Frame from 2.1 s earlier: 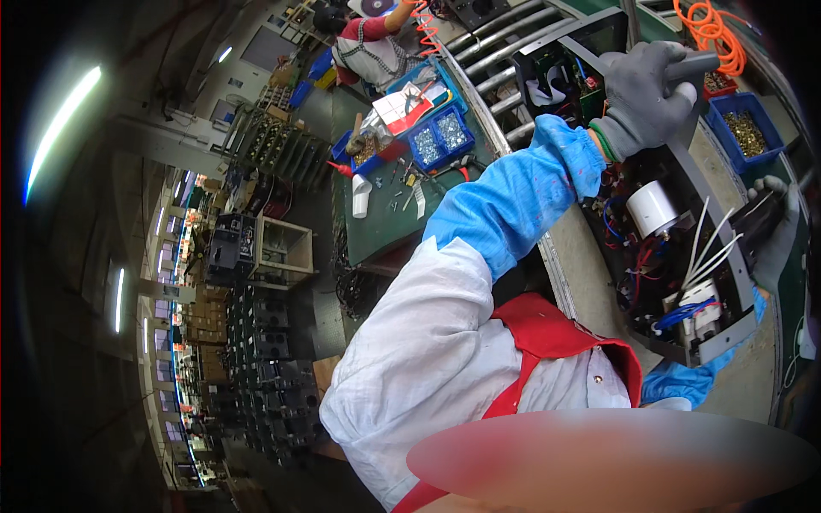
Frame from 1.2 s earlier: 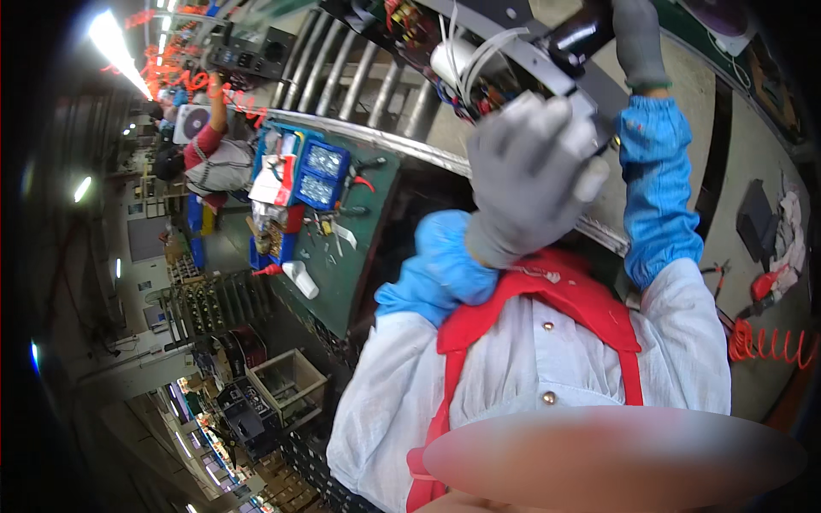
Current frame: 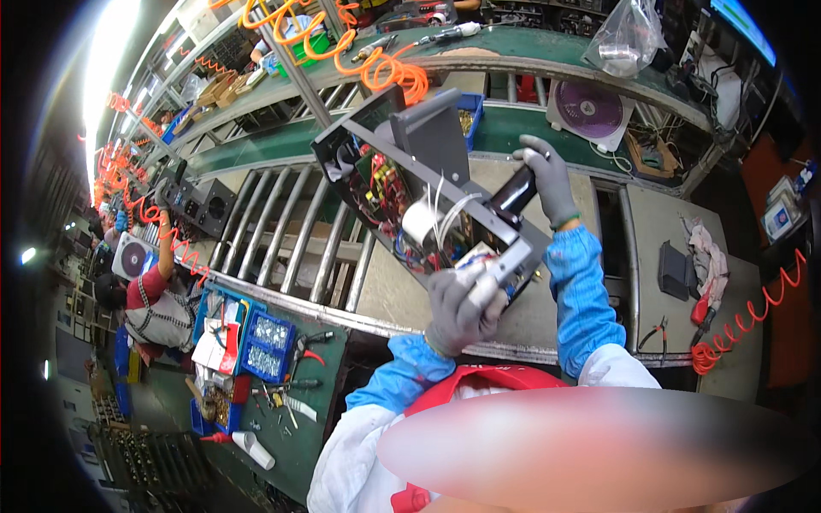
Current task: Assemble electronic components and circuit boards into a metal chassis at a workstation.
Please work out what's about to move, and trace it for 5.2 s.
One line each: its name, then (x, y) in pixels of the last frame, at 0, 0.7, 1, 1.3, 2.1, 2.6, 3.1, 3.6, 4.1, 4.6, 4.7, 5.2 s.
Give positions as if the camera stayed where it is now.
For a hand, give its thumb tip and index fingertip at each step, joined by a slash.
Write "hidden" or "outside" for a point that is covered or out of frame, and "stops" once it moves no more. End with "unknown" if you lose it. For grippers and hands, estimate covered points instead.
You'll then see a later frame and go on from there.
grey metal chassis with wiring and black spindle: (434, 192) (429, 208) (410, 203) (422, 202) (435, 191) (450, 193) (516, 179) (506, 195) (515, 195) (496, 192) (498, 194) (473, 193)
left hand: (503, 293)/(492, 280) (490, 314)/(477, 300) (485, 322)/(475, 309) (483, 317)/(466, 305) (558, 270)/(547, 254) (561, 299)/(546, 292) (552, 322)/(561, 286) (532, 313)/(529, 296) (503, 330)/(505, 300) (419, 231)/(424, 223) (417, 219)/(427, 216) (345, 214)/(363, 205)
right hand: (530, 152)/(522, 144) (547, 172)/(536, 163) (543, 180)/(526, 170) (538, 174)/(524, 168) (554, 183)/(540, 175) (576, 197)/(562, 189) (635, 230)/(622, 220) (629, 225)/(617, 216) (620, 248)/(622, 235) (582, 215)/(578, 203) (580, 211)/(578, 201) (515, 260)/(531, 240)

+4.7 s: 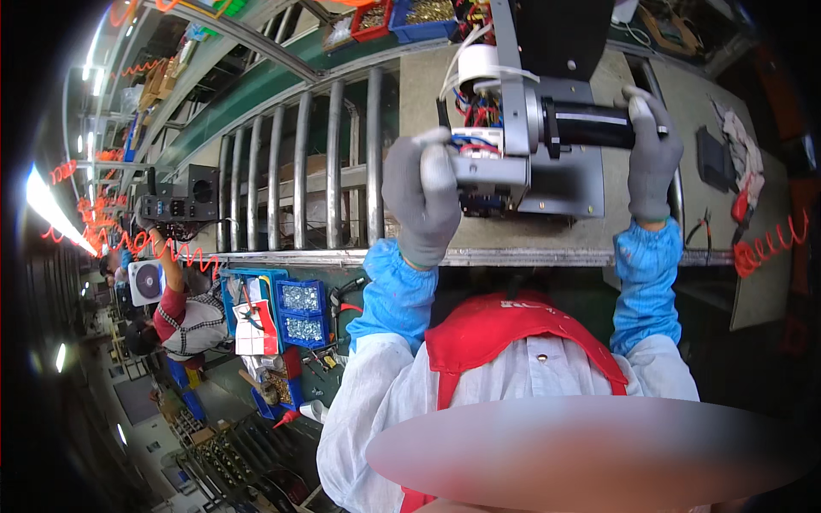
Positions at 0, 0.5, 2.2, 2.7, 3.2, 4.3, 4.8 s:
grey metal chassis with wiring and black spindle: (532, 90) (489, 79) (480, 96) (497, 85) (489, 95) (453, 131) (524, 146)
orange and black cutting pliers: (703, 228) (703, 228) hidden (695, 222) (693, 218) (654, 210) (557, 232)
left hand: (430, 149)/(441, 139) (328, 169)/(348, 145) (351, 82)/(339, 83) (348, 82)/(343, 86) (349, 81)/(341, 92) (315, 126)/(313, 120) (553, 217)/(549, 228)
right hand: (637, 105)/(629, 90) (571, 179)/(588, 150) (674, 201)/(690, 207) (671, 235)/(695, 230) (678, 226)/(685, 233) (651, 225)/(649, 218) (560, 251)/(558, 233)

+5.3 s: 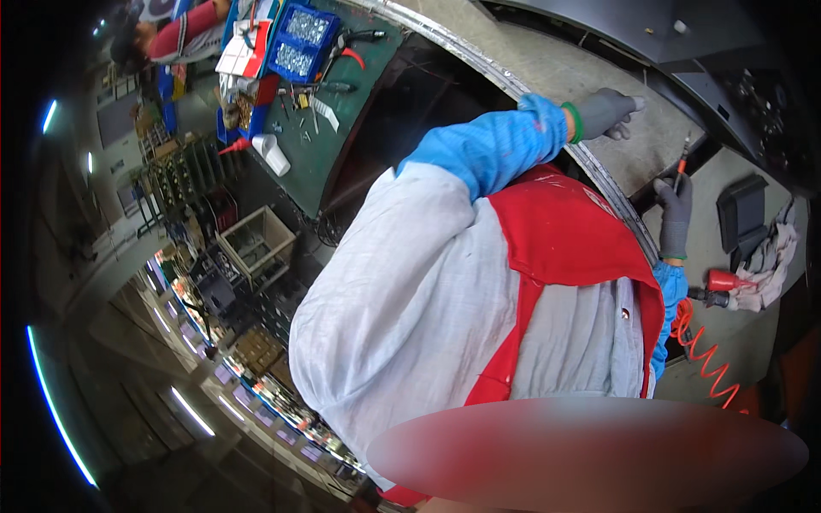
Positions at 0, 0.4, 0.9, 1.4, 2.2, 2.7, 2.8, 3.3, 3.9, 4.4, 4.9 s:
orange and black cutting pliers: (681, 164) (683, 140) (660, 110) (654, 105) (598, 67) (597, 77) (610, 99) (696, 235) (692, 242) stops
white cable tie ends: hidden hidden (641, 76) (628, 72) (553, 33) (581, 43) (575, 45) hidden hidden hidden hidden
left hand: (643, 105)/(635, 116) (650, 101)/(654, 111) (645, 88)/(647, 98) (628, 87)/(630, 96) (562, 43)/(566, 47) (582, 49)/(584, 50) (573, 62)/(575, 65) (535, 99)/(541, 105) outside outside (471, 7)/(478, 2)
right hand: (661, 182)/(668, 168) (672, 161)/(695, 138) (658, 132)/(674, 97) (654, 128)/(662, 99) (610, 91)/(612, 57) (612, 102)/(610, 77) (620, 128)/(622, 103) (676, 231)/(700, 243) (664, 179)/(687, 189) (621, 144)/(648, 147) (654, 223)/(666, 234)

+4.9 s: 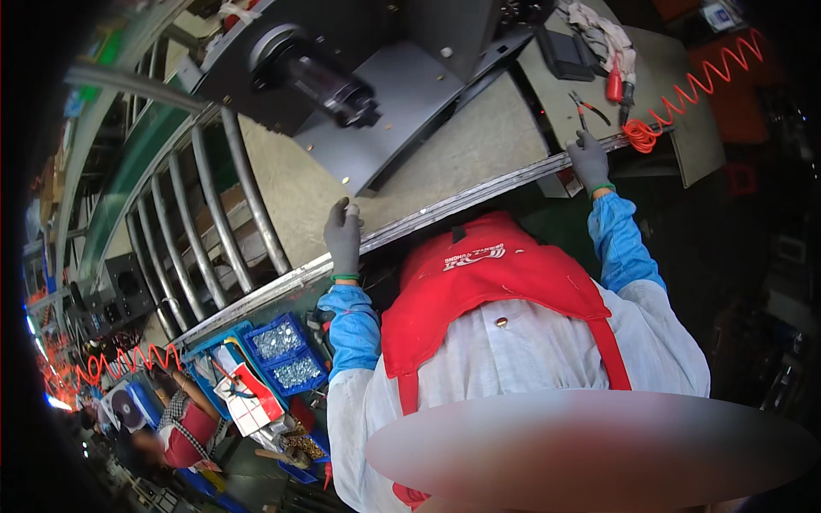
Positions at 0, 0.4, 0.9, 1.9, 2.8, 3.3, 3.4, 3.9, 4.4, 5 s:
red squeeze bottle with nozzle: (614, 85) (614, 85) (600, 97) (567, 58) (566, 58) (560, 54) (560, 53) (556, 52) (554, 54) (569, 77)
left hand: (352, 209)/(348, 202) (404, 202)/(395, 199) (495, 150)/(483, 147) (570, 69)/(562, 77) (560, 57)/(563, 73) (552, 52)/(554, 65) (551, 51)/(553, 64) (548, 47)/(551, 60) (544, 50)/(547, 62) (568, 80)/(566, 90)
right hand: (568, 142)/(577, 134) (596, 89)/(601, 92) (593, 102)/(595, 107) (574, 64)/(571, 85) (572, 60)/(565, 80) (566, 52)/(558, 73) (566, 52)/(559, 72) (562, 48)/(558, 68) (560, 49)/(556, 70) (578, 77)/(573, 99)

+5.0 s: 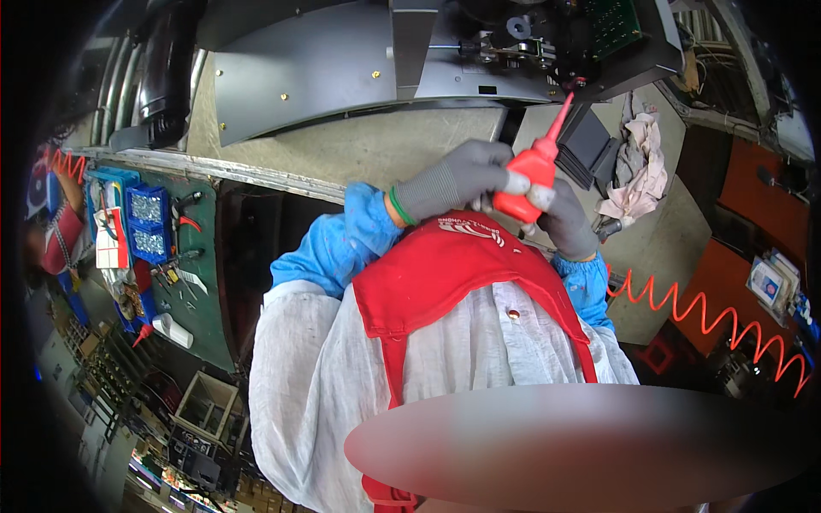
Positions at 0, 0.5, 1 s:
red squeeze bottle with nozzle: (529, 180) (608, 201) (595, 205)
left hand: (523, 182)/(516, 187) (512, 198)/(509, 194) (471, 164)/(471, 150)
right hand: (541, 188)/(517, 201) (606, 202)/(599, 208) (607, 191)/(614, 194)

